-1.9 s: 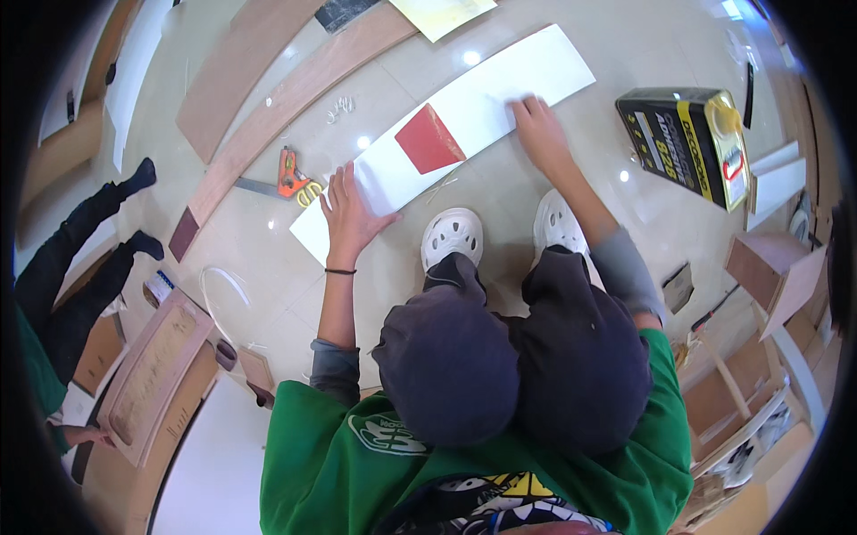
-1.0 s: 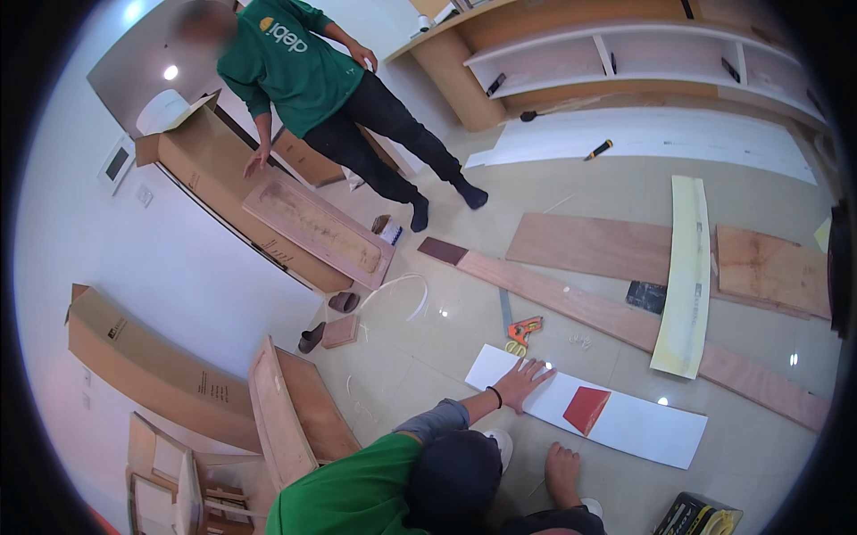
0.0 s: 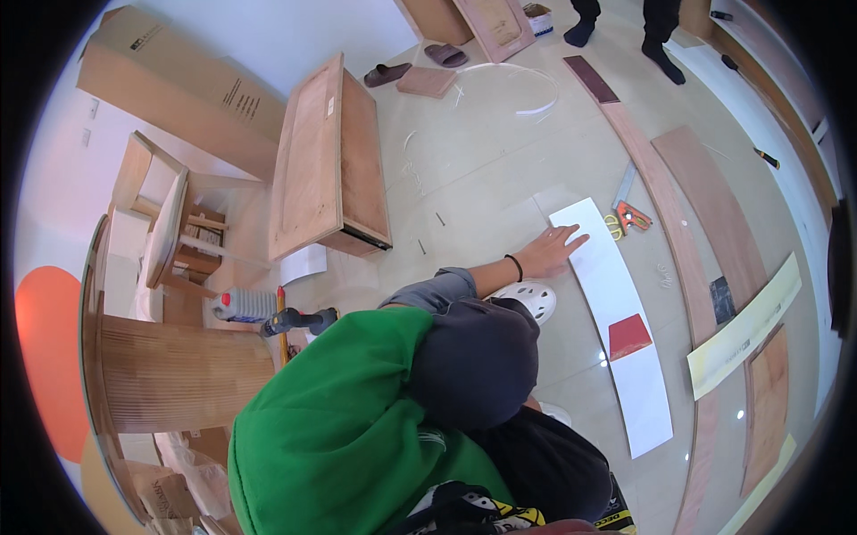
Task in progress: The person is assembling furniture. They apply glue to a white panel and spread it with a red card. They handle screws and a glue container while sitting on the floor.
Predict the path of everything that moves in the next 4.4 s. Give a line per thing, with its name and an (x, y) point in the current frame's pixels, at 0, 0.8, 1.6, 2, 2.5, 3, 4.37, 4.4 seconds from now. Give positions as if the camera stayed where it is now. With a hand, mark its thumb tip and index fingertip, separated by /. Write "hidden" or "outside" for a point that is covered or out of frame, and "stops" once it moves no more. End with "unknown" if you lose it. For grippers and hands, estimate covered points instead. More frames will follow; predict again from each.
left hand: (564, 266)/(584, 237) (323, 182)/(309, 159) (334, 194)/(319, 169) (335, 192)/(320, 170) (534, 191)/(542, 158) (580, 290)/(637, 291) (357, 98)/(358, 93) (354, 98)/(355, 93)
right hand: (506, 390)/(508, 379) (570, 387)/(577, 382) (573, 318)/(584, 310) (581, 300)/(617, 263) (570, 308)/(612, 291) (548, 433)/(559, 434) (481, 478)/(491, 478) (480, 481)/(491, 481)

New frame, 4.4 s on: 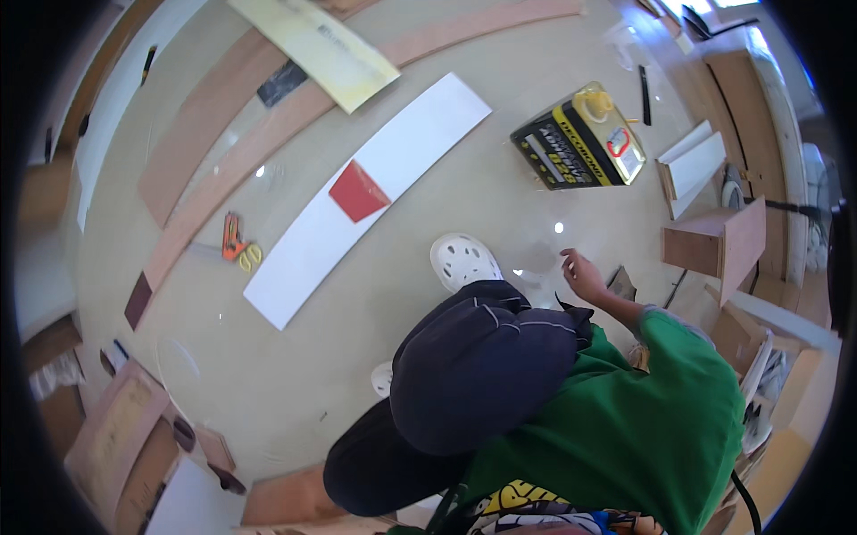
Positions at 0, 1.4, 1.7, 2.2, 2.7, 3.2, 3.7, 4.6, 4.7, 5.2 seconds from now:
left hand: (262, 513)/(257, 513) (264, 67)/(268, 50) outside (506, 131)/(523, 120) (476, 206)/(507, 185) (429, 216)/(474, 188) (388, 214)/(425, 176) (434, 187)/(424, 186) (430, 181)/(422, 185) (354, 214)/(353, 205)
right hand: (565, 268)/(562, 255) (543, 323)/(547, 284) (546, 310)/(541, 280) (519, 374)/(527, 367) (461, 355)/(476, 352) (463, 344)/(475, 340) (486, 345)/(498, 338) (493, 364)/(500, 357) (502, 355)/(509, 347) (515, 346)/(519, 334)

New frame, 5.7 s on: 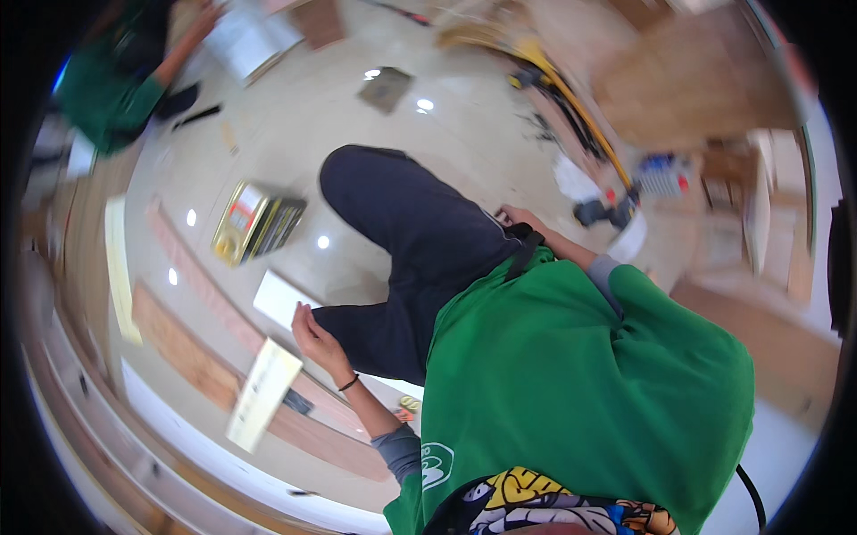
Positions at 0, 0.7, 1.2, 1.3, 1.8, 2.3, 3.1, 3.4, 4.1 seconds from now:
left hand: (307, 316)/(303, 307) (334, 206)/(337, 176) (355, 276)/(345, 279) (361, 274)/(350, 276) (347, 286)/(348, 270) (353, 329)/(344, 328) (330, 321)/(304, 337) (345, 311)/(308, 331) (287, 310)/(283, 310)
right hand: (499, 223)/(496, 214) (621, 307)/(643, 315) unknown

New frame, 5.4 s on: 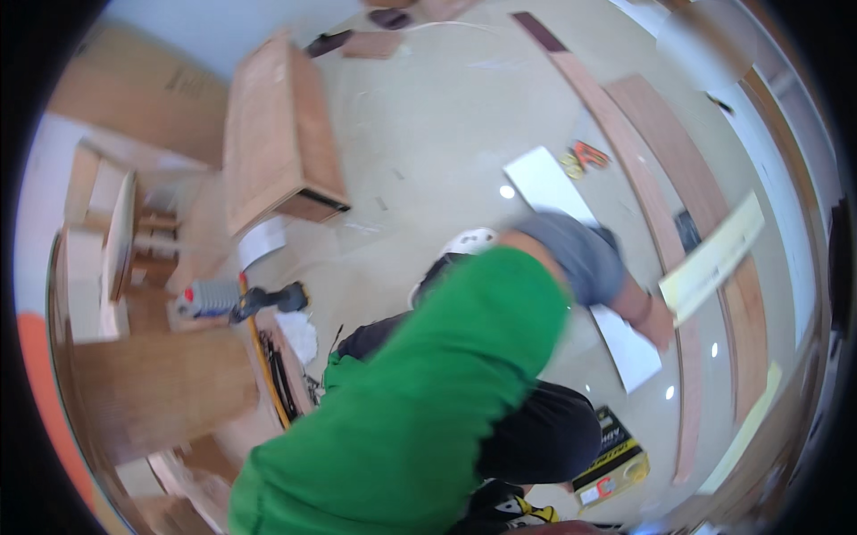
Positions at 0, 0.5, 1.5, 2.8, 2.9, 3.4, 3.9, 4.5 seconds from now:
black and yellow adhesive can: (609, 459) (599, 462) (589, 462) (618, 455) (632, 449) (633, 432) (646, 424) (648, 433)
left hand: (652, 340)/(653, 338) (516, 154)/(524, 143) (287, 125)/(275, 97) (583, 136)/(603, 112) (627, 183)/(650, 164) (647, 245)/(661, 236) (585, 289)/(621, 266) (606, 288)/(622, 277)
right hand: (616, 482)/(626, 483) (568, 440)/(573, 453) (566, 452)/(568, 466) (599, 467)/(615, 499) (610, 463)/(644, 493) (610, 458)/(669, 457) (633, 444)/(689, 425) (641, 445)/(692, 418)

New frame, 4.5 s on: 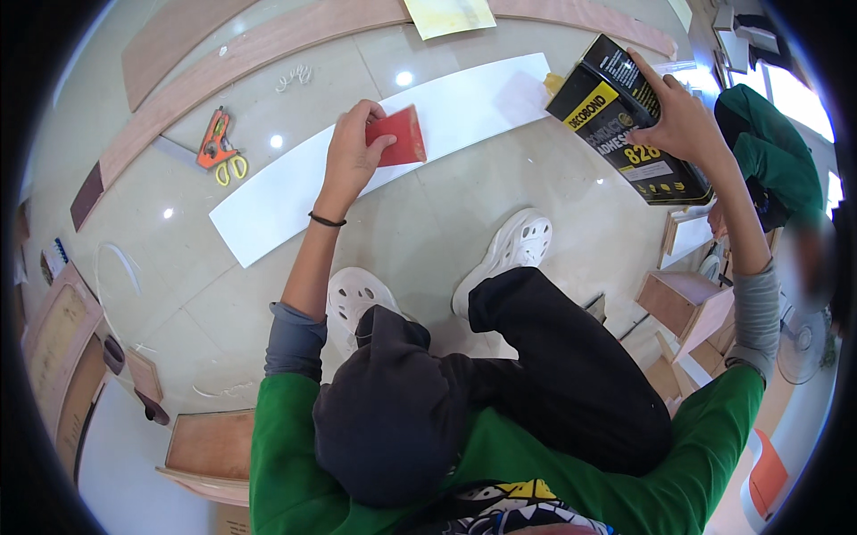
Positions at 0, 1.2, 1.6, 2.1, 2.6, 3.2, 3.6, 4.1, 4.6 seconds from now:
black and yellow adhesive can: (627, 123) (628, 120) (626, 122) (622, 126) (619, 134) (660, 137) (654, 156) stops
red spreader card: (399, 138) (540, 58) (544, 60) (552, 62) (556, 63) (560, 84) (552, 78) (534, 61) (556, 74)
left hand: (397, 140)/(382, 113) (515, 61)/(531, 53) (517, 62)/(536, 54) (524, 59)/(543, 53) (534, 54)/(543, 52) (542, 62)/(557, 73) (531, 56)/(573, 55) (509, 61)/(526, 27) (374, 188)/(345, 125)
right hand: (636, 134)/(630, 51) (650, 131)/(628, 47) (643, 132)/(632, 51) (639, 147)/(641, 67) (625, 171)/(668, 112) (638, 157)/(677, 165) (612, 190)/(637, 201) (547, 74)/(553, 59) (561, 87)/(569, 70)

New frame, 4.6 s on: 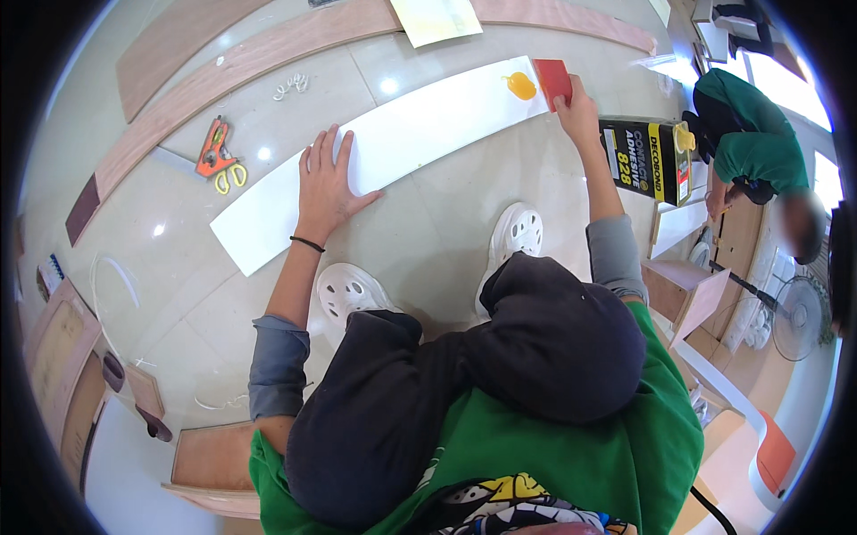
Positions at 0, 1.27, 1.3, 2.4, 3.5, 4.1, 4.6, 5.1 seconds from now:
red spreader card: (552, 82) (464, 109) (460, 110) (543, 78) (543, 79) (542, 75) (522, 75) (519, 81)
right hand: (557, 95)/(564, 78) (480, 126)/(478, 101) (476, 127)/(474, 102) (545, 88)/(555, 72) (543, 88)/(553, 73) (540, 88)/(551, 75) (522, 93)/(532, 79) (521, 97)/(529, 81)

